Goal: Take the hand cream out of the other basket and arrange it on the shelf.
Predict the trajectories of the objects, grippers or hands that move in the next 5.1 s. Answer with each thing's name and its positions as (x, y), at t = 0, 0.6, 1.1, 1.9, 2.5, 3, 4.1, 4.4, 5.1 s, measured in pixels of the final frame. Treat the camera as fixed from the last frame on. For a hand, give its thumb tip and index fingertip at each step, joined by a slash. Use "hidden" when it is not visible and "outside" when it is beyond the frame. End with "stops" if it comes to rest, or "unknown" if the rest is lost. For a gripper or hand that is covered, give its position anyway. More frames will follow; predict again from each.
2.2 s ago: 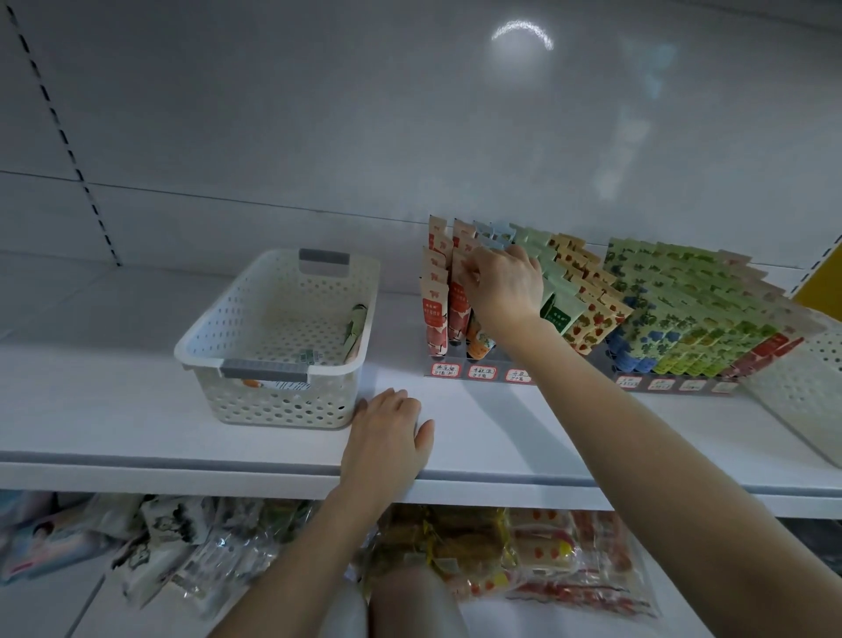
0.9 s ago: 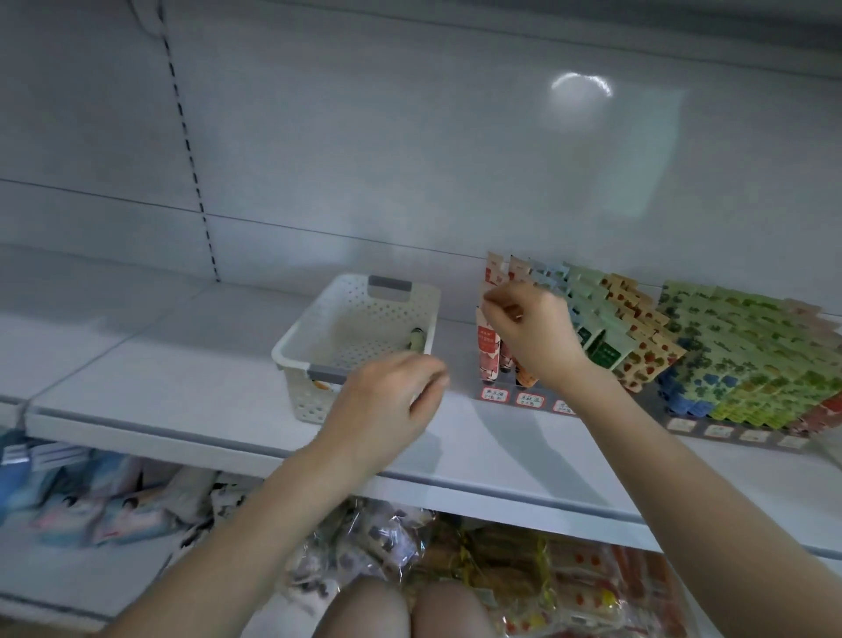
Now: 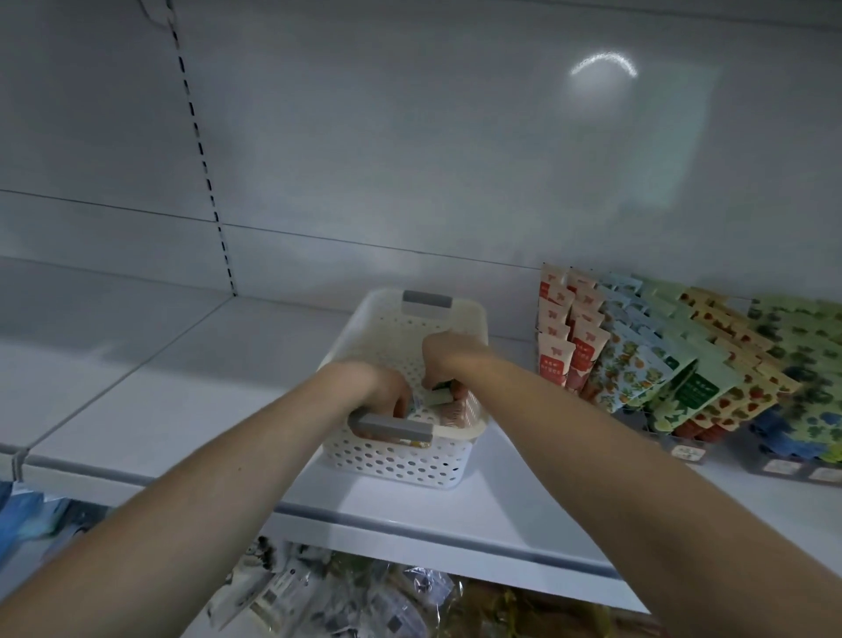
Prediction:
green floral hand cream tube: (438, 395) (415, 312) (445, 311) (611, 406) (667, 509) (679, 500) (688, 416) (681, 413) (679, 414)
pink and red hand cream tube: (455, 413) (455, 413) (471, 424) (527, 466) (560, 558) (585, 559) (548, 538) stops
blue and orange hand cream tube: hidden hidden hidden (480, 452) (515, 548) (537, 539) (514, 520) stops
left hand: (385, 424)/(396, 422) (442, 409)/(426, 399) (448, 421)/(436, 408) (558, 416)/(550, 411) (586, 504)/(563, 500) (611, 512)/(590, 512) (570, 507)/(556, 503) stops
right hand: (429, 377)/(434, 376) (431, 305)/(439, 301) (469, 296)/(468, 289) (654, 395)/(665, 370) (757, 512)/(718, 500) (736, 506)/(708, 511) (713, 366)/(715, 357) (699, 367)/(700, 371) (683, 367)/(693, 386)

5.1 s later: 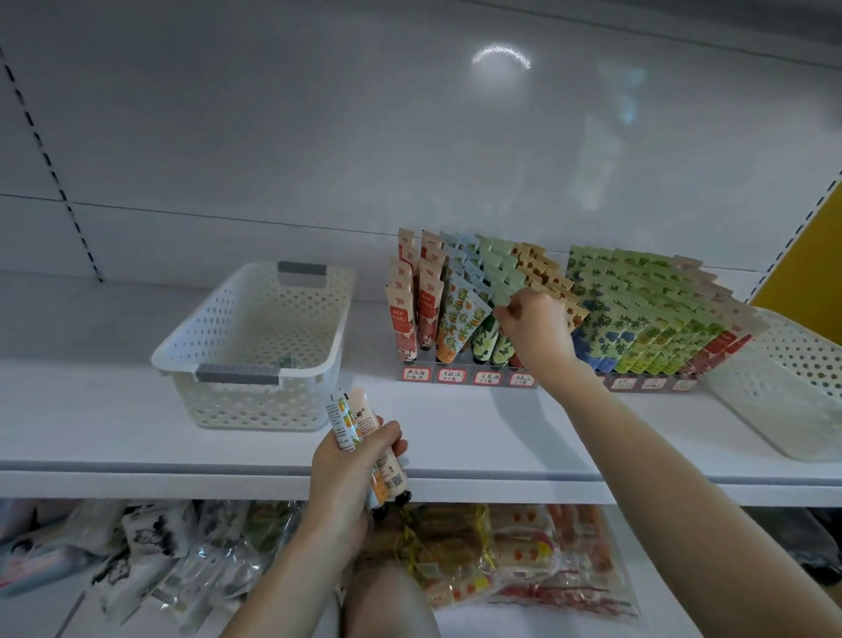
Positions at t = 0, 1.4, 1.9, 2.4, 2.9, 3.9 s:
pink and red hand cream tube: (379, 450) (379, 454) (380, 406) (395, 405) (395, 434) (431, 319)
blue and orange hand cream tube: (351, 439) (353, 444) (344, 412) (321, 390) (336, 399) (349, 423)
left hand: (397, 425)/(387, 422) (398, 431)/(389, 419) (387, 373)/(386, 371) (378, 359)/(360, 352) (383, 390)/(384, 377) (364, 416)/(367, 412)
right hand: (502, 305)/(512, 320) (503, 323)/(511, 333) (444, 388)/(438, 393) (402, 446)/(417, 422) (400, 448)/(400, 458) (439, 318)/(445, 329)

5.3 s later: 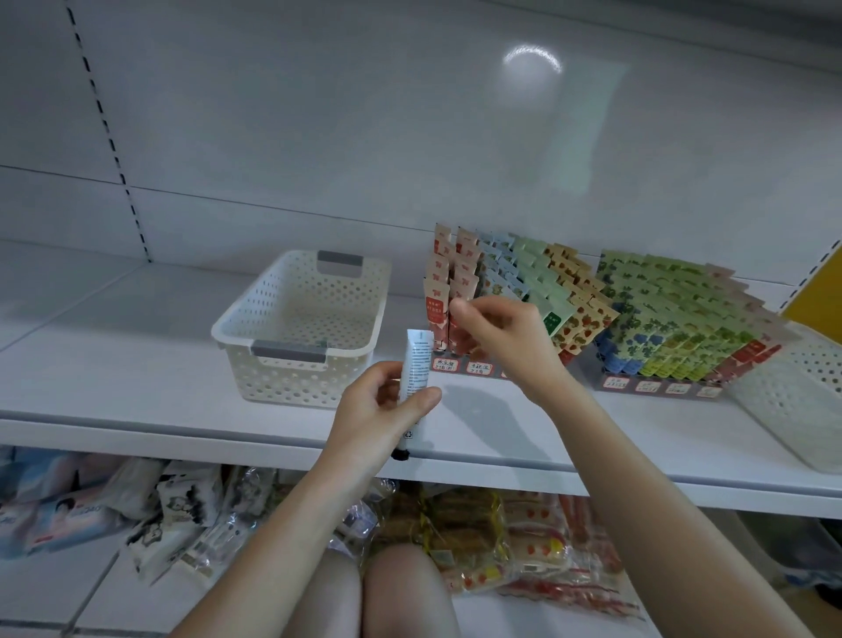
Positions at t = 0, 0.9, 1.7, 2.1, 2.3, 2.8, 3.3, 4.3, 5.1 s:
blue and orange hand cream tube: (414, 385) (543, 356) (525, 316) (506, 325) stops
left hand: (435, 386)/(424, 371) (475, 324)/(484, 320) (463, 306)/(477, 306) (477, 302)/(485, 300) (473, 303)/(484, 300) (472, 295)/(483, 293) (413, 280)/(411, 279) (443, 282)/(442, 287) (440, 286)/(439, 289)
right hand: (451, 303)/(447, 322) (573, 334)/(568, 353) (547, 282)/(551, 304) (527, 293)/(526, 308) (525, 293)/(519, 305) (525, 292)/(526, 305) (494, 280)/(489, 285) (491, 282)/(477, 283) (476, 287)/(476, 289)

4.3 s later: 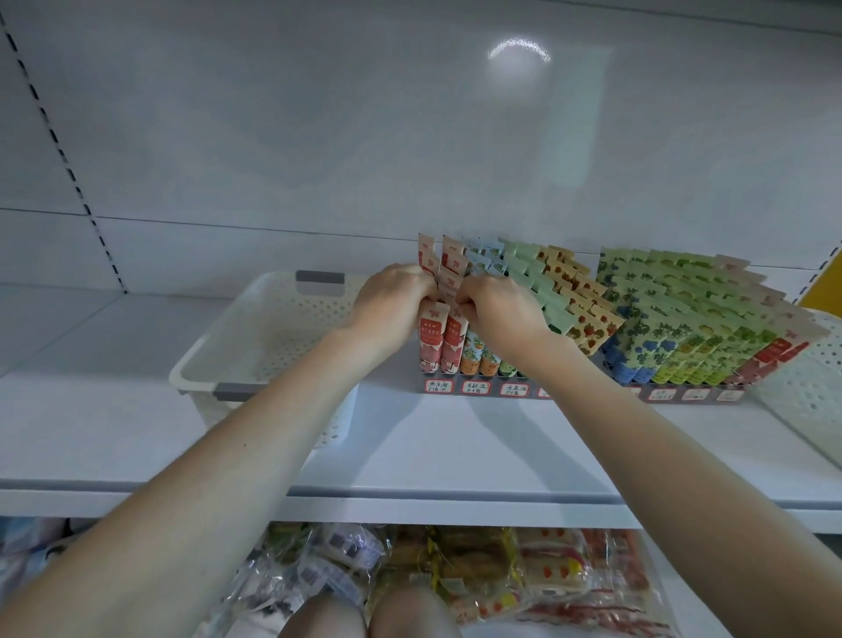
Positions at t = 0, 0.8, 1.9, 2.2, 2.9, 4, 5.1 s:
left hand: (426, 299)/(426, 305) (424, 303)/(424, 307) (409, 267)/(415, 268) (412, 282)/(417, 279) (418, 272)/(431, 273) (411, 264)/(418, 264) (420, 260)/(429, 266)
right hand: (480, 295)/(465, 296) (464, 302)/(464, 304) (478, 278)/(473, 287) (454, 277)/(458, 284) (465, 277)/(446, 277) (456, 266)/(457, 272) (475, 267)/(463, 275)

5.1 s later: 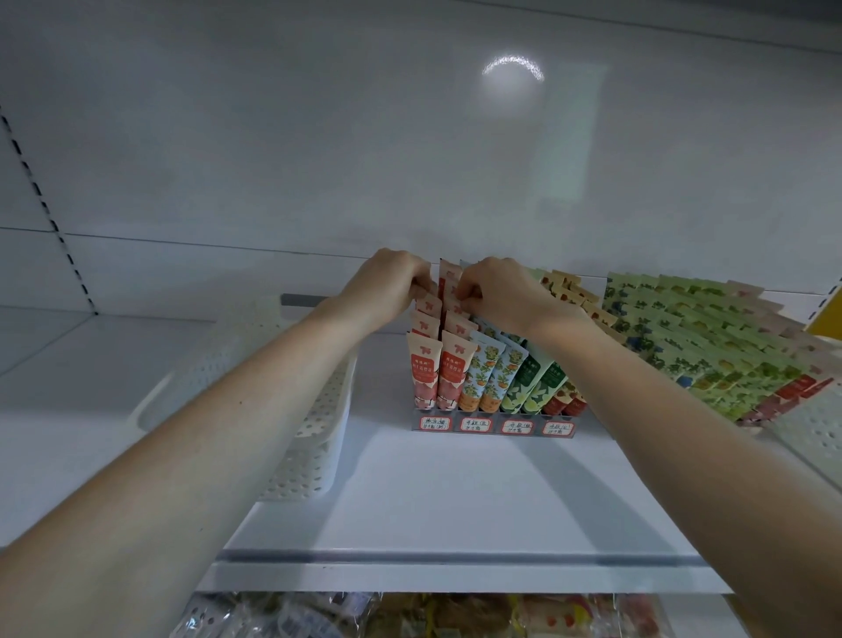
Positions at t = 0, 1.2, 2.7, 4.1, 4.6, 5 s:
left hand: (415, 285)/(425, 292) (419, 291)/(427, 288) (424, 271)/(423, 267) (421, 271)/(424, 269) (399, 296)/(408, 285) (420, 291)/(422, 290)
right hand: (476, 294)/(462, 302) (472, 291)/(466, 298) (460, 273)/(458, 278) (461, 272)/(454, 277) (454, 285)/(457, 294) (462, 293)/(450, 299)

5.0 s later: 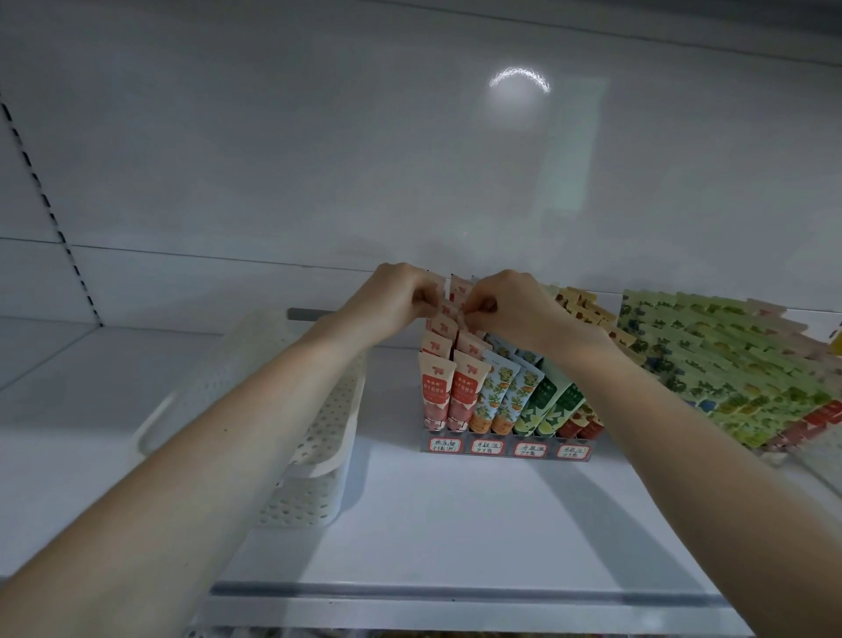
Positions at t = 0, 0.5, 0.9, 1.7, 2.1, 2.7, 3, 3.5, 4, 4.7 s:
left hand: (431, 308)/(433, 307) (430, 307)/(433, 303) (423, 296)/(425, 294) (434, 270)/(437, 270) (434, 271)/(441, 272) (434, 254)/(439, 248) (452, 239)/(458, 240) (475, 254)/(480, 253) (486, 269)/(487, 276) (485, 266)/(491, 266)
right hand: (474, 311)/(462, 317) (470, 309)/(465, 315) (472, 292)/(468, 297) (463, 276)/(462, 278) (463, 274)/(463, 279) (480, 255)/(472, 260) (532, 233)/(524, 238) (527, 264)/(520, 268) (509, 275)/(504, 276) (523, 268)/(515, 275)

